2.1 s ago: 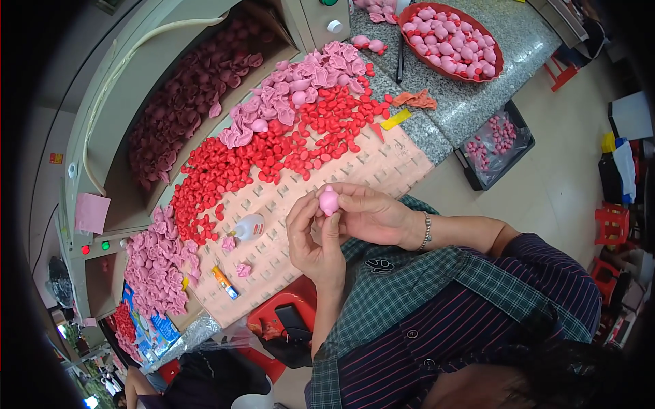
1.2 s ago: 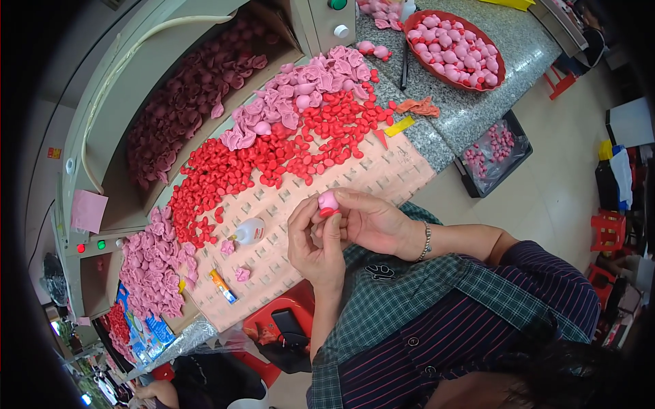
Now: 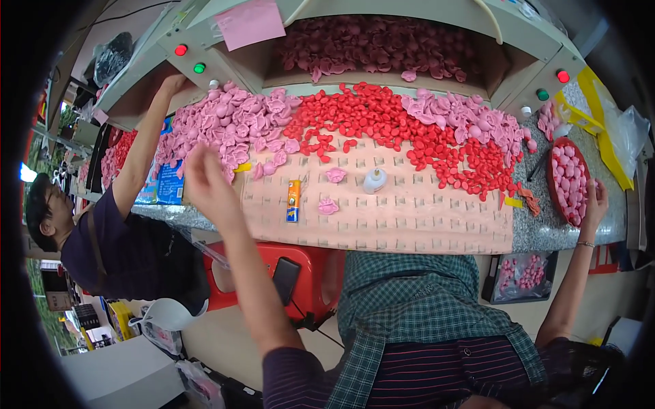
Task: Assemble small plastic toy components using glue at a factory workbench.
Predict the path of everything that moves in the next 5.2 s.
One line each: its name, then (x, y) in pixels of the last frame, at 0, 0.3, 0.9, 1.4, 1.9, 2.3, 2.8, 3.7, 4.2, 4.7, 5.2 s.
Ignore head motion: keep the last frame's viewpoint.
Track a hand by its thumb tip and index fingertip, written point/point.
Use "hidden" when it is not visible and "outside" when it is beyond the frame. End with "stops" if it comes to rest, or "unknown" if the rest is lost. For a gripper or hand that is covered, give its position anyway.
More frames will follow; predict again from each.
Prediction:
pink round toy with red feet: (567, 185) (582, 181) (593, 183) (583, 180) (581, 175) hidden hidden hidden hidden hidden hidden
pink toy body shell: hidden hidden hidden hidden hidden hidden (508, 143) (466, 220) (450, 212) (442, 215) (444, 211)
left hand: (213, 155)/(207, 146) (168, 101)/(173, 96) (271, 140)/(267, 124) (350, 211)/(341, 197) (365, 221)/(356, 209) (362, 224)/(353, 212) (370, 224)/(365, 215) (438, 187)/(434, 175) (436, 217)/(437, 204) (425, 210)/(419, 193) (428, 219)/(422, 195)
right hand: (592, 181)/(594, 178) (582, 177)/(585, 175) (591, 181)/(596, 182) (587, 179)/(592, 179) (582, 178)/(587, 175) (507, 156)/(515, 146) (504, 148)/(511, 136) (470, 226)/(468, 215) (455, 216)/(454, 205) (447, 217)/(446, 206) (448, 216)/(445, 205)

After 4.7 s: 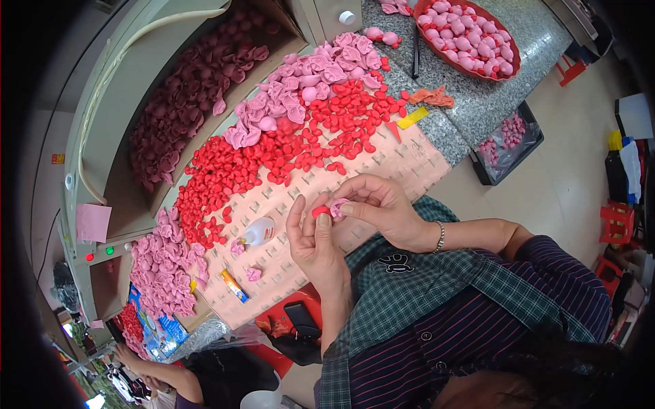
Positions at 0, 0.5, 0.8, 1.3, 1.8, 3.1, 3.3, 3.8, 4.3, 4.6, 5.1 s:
pink toy body shell: (339, 209) (337, 204) (336, 208) (335, 210) (343, 228) (350, 197) (348, 207) (339, 186) (326, 189) (323, 211) (335, 233)
red toy feet piece: (321, 212) (328, 217) (329, 217) (329, 218) (328, 225) (340, 204) (334, 211) (337, 191) (326, 193) (323, 217) (332, 241)
left hand: (323, 214)/(308, 201) (331, 220)/(310, 202) (329, 222)/(318, 204) (329, 223)/(323, 209) (327, 228)/(325, 213) (338, 216)/(329, 203) (340, 217)/(328, 202) (343, 203)/(326, 192) (325, 218)/(310, 206) (312, 234)/(315, 218) (328, 241)/(325, 227)
right hand: (345, 206)/(336, 197) (344, 206)/(334, 196) (344, 212)/(332, 200) (346, 215)/(333, 207) (350, 233)/(332, 222) (349, 210)/(339, 196) (351, 215)/(337, 205) (352, 196)/(333, 160) (340, 176)/(321, 154) (330, 208)/(318, 185) (348, 244)/(322, 224)

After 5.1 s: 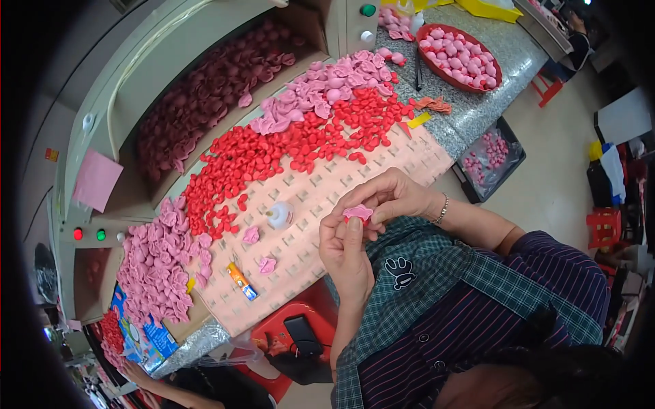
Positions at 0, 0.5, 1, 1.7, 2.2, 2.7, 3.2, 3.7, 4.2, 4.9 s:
pink toy body shell: (358, 213) (362, 194) (368, 168) (353, 183) (353, 182) (348, 178) (342, 181) (338, 185) (338, 189) (337, 191)
red toy feet piece: (355, 221) (363, 203) (372, 178) (359, 193) (358, 191) (353, 187) (348, 190) (344, 194) (345, 199) (344, 201)
white glue bottle with yellow nozzle: (278, 215) (278, 215) (278, 215) (278, 215) (276, 218) (312, 223) (297, 224) (309, 226) (310, 229) (308, 231)
left hand: (353, 219)/(348, 209) (357, 201)/(350, 196) (292, 265)/(276, 262) (289, 242)/(258, 242) (285, 222)/(259, 222) (315, 229)/(292, 218) (289, 235)/(294, 213) (305, 226)/(297, 220) (310, 226)/(300, 227) (308, 226)/(296, 227)
right hand: (371, 223)/(345, 207) (378, 199)/(349, 187) (382, 160)/(354, 156) (366, 173)/(339, 171) (367, 172)/(337, 172) (365, 174)/(337, 169) (357, 176)/(330, 173) (353, 180)/(324, 179) (354, 184)/(325, 183) (353, 185)/(325, 186)

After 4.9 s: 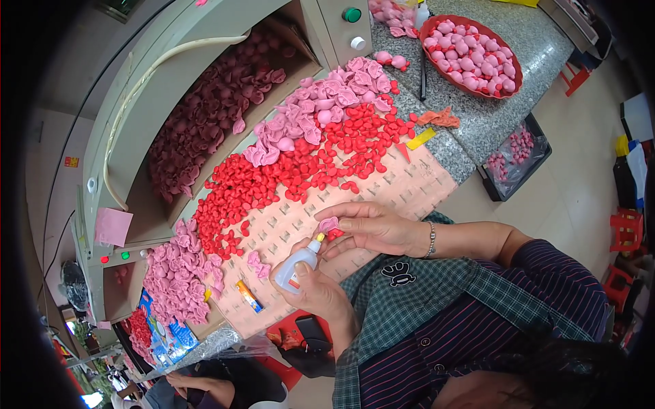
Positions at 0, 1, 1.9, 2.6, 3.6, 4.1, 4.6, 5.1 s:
pink toy body shell: (329, 224) (328, 231) (330, 233) (353, 206) (348, 203) (346, 199) (341, 205) (342, 206)
red toy feet piece: (335, 234) (335, 240) (338, 240) (361, 214) (354, 213) (353, 209) (348, 214) (349, 216)
white glue bottle with yellow nozzle: (297, 269) (294, 272) (294, 274) (305, 253) (316, 234) stops
orange and blue lighter: (250, 296) (250, 296) (250, 296) (250, 296) (248, 295) (250, 293) (295, 259) (295, 255)
left hand: (298, 262)/(290, 257) (292, 267)/(285, 255) (292, 267)/(285, 261) (308, 253)/(291, 238) (254, 290)/(240, 293) (255, 294)/(250, 286) (276, 259)/(292, 248) (282, 252)/(287, 254)
right hand: (343, 220)/(317, 217) (340, 227)/(317, 225) (344, 226)/(320, 226) (369, 203)/(343, 197) (363, 199)/(337, 195) (359, 192)/(333, 189) (355, 199)/(328, 196) (356, 200)/(328, 196)

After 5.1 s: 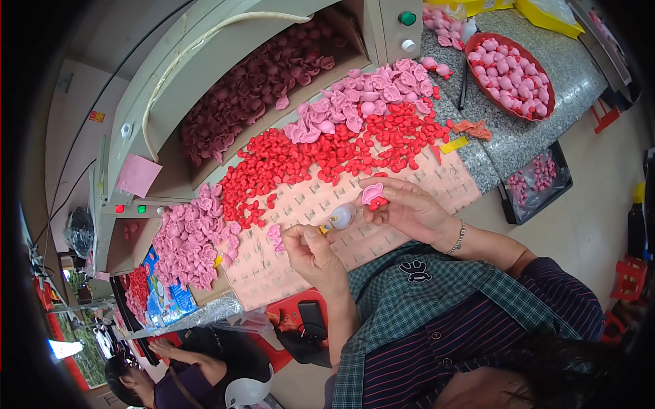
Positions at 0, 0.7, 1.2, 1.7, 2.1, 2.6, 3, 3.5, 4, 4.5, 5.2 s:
pink toy body shell: (372, 193) (436, 150) (445, 143) (444, 143) (419, 162) (388, 190) (387, 192) (384, 193) (368, 195) (368, 192) (351, 205)
red toy feet piece: (378, 203) (437, 160) (445, 153) (444, 153) (420, 172) (391, 201) (389, 202) (387, 204) (371, 207) (371, 203) (355, 216)
white glue bottle with yellow nozzle: (342, 216) (342, 216) (342, 216) (342, 216) (342, 216) (342, 216) (341, 215) (320, 232) (341, 226) (327, 235) (304, 246)
orange and blue lighter: (320, 231) (320, 228) (320, 229) (310, 232) (256, 270) stops
left hand: (308, 226)/(312, 230) (303, 224)/(311, 232) (305, 226)/(311, 231) (295, 233)/(305, 234) (260, 268)/(249, 263) (278, 266)/(261, 265) (352, 217)/(331, 204) (326, 231)/(306, 223) (354, 225)/(335, 214) (338, 231)/(318, 218) (296, 252)/(299, 229)
right hand: (388, 189)/(361, 182) (450, 150)/(426, 136) (460, 147)/(438, 129) (459, 147)/(438, 130) (436, 163)/(416, 146) (404, 190)/(381, 175) (402, 191)/(378, 179) (399, 193)/(374, 181) (385, 195)/(356, 183) (383, 192)/(356, 179) (368, 199)/(344, 189)

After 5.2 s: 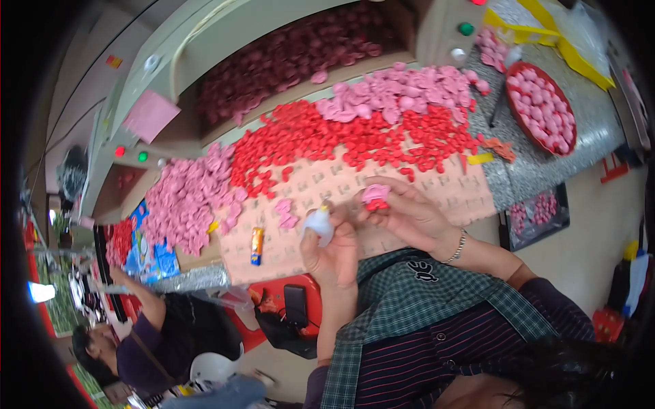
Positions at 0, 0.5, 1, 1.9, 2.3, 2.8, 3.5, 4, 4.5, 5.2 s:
pink toy body shell: (376, 193) (371, 195) (373, 194) (371, 197) (369, 200) (367, 202) stops
red toy feet piece: (377, 206) (372, 206) (377, 206) (374, 209) (373, 211) (371, 214) stops
left hand: (307, 231)/(314, 208) (293, 232)/(306, 205) (296, 230)/(309, 209) (308, 227)/(319, 211) (309, 230)/(316, 209) (303, 229)/(317, 211) (311, 229)/(319, 213) stops
right hand: (395, 191)/(371, 176) (388, 195)/(361, 182) (391, 193)/(363, 183) (386, 198)/(363, 186) (386, 199)/(360, 190) (383, 202)/(358, 193) (383, 203)/(356, 194) stops

